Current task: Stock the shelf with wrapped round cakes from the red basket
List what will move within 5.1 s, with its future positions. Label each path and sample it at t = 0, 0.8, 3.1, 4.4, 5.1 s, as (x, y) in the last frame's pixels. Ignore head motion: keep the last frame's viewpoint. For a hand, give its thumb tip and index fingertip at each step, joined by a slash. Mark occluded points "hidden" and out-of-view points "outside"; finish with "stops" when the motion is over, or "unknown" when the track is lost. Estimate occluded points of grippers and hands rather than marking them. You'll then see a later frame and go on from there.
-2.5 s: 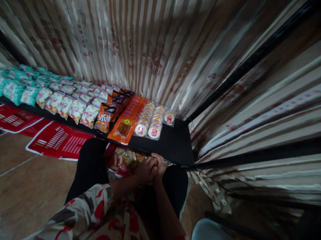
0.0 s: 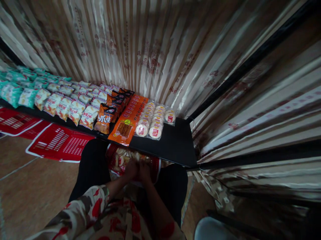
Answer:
wrapped round white cake with red label: hidden (147, 162) (160, 160) (174, 154) (179, 141)
left hand: (136, 164)/(139, 164) (141, 173)/(145, 168) (158, 165)/(160, 164) (166, 151)/(168, 151) (170, 151)/(171, 146)
right hand: (140, 160)/(136, 163) (145, 165)/(144, 166) (161, 171)/(159, 162) (179, 157)/(177, 157) (182, 143)/(181, 144)

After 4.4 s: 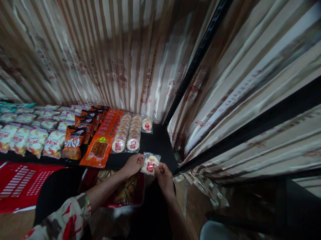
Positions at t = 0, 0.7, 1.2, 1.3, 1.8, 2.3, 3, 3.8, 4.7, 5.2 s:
wrapped round white cake with red label: (150, 164) (154, 149) (152, 140) (151, 138) (150, 133) (148, 130) stops
left hand: (143, 162)/(145, 162) (147, 161)/(149, 155) (150, 152)/(150, 146) (150, 151)/(150, 145) (150, 145)/(150, 137) (148, 141)/(149, 134) (149, 140)/(150, 135) (150, 144)/(152, 140) (137, 175)/(141, 166) (124, 192)/(127, 181)
right hand: (155, 165)/(155, 165) (158, 150)/(158, 150) (156, 140)/(156, 140) (156, 139)/(156, 139) (154, 132)/(154, 133) (152, 130)/(152, 130) (150, 132)/(153, 127) (154, 138)/(154, 134) (141, 165)/(136, 159) (126, 181)/(122, 179)

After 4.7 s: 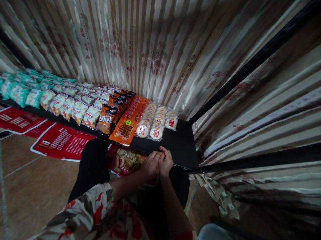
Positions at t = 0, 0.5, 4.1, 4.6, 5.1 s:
wrapped round white cake with red label: hidden hidden (138, 162) (145, 166) (149, 169)
left hand: (160, 161)/(164, 155) (144, 172)/(147, 164) (135, 167)/(135, 167) (142, 171)/(141, 171) (147, 174)/(146, 170)
right hand: (165, 154)/(160, 147) (146, 164)/(142, 161) (142, 167)/(142, 164) (146, 172)/(146, 170) (153, 175)/(155, 169)

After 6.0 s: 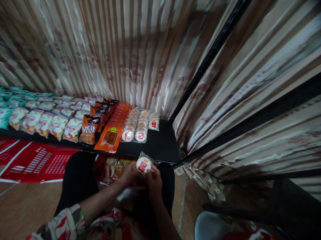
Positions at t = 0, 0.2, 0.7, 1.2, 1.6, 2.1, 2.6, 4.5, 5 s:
wrapped round white cake with red label: (143, 164) (145, 162) (151, 155) (154, 149) (155, 145) (155, 142) (155, 138) (154, 127) (154, 126)
left hand: (138, 171)/(140, 166) (138, 168)/(139, 162) (142, 160)/(145, 155) (147, 153)/(149, 150) (148, 152)/(150, 147) (151, 151)/(151, 145) (153, 149)/(153, 142) unknown
right hand: (148, 170)/(151, 166) (149, 168)/(151, 164) (155, 160)/(157, 155) (158, 153)/(159, 148) (159, 149)/(160, 145) (160, 144)/(160, 141) (160, 141)/(160, 138) (159, 129)/(159, 126) (158, 130)/(159, 127)

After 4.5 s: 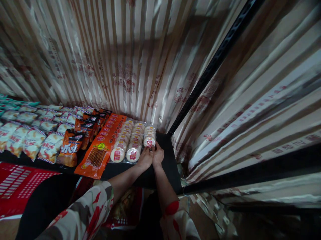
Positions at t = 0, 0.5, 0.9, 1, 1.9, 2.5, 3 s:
right hand: (154, 146)/(154, 142) (153, 146)/(155, 142) (156, 152)/(157, 145) (155, 153)/(156, 147) (131, 187)/(126, 180) (122, 207)/(120, 207) (117, 207)/(118, 209)

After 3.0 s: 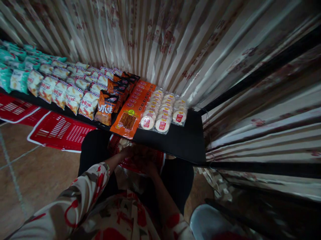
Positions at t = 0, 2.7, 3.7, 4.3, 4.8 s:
wrapped round white cake with red label: hidden hidden (153, 159) (169, 151) (176, 144)
right hand: (142, 163)/(142, 164) (139, 158)/(136, 152) (159, 162)/(156, 158) (176, 155)/(171, 151) (181, 147)/(178, 146)

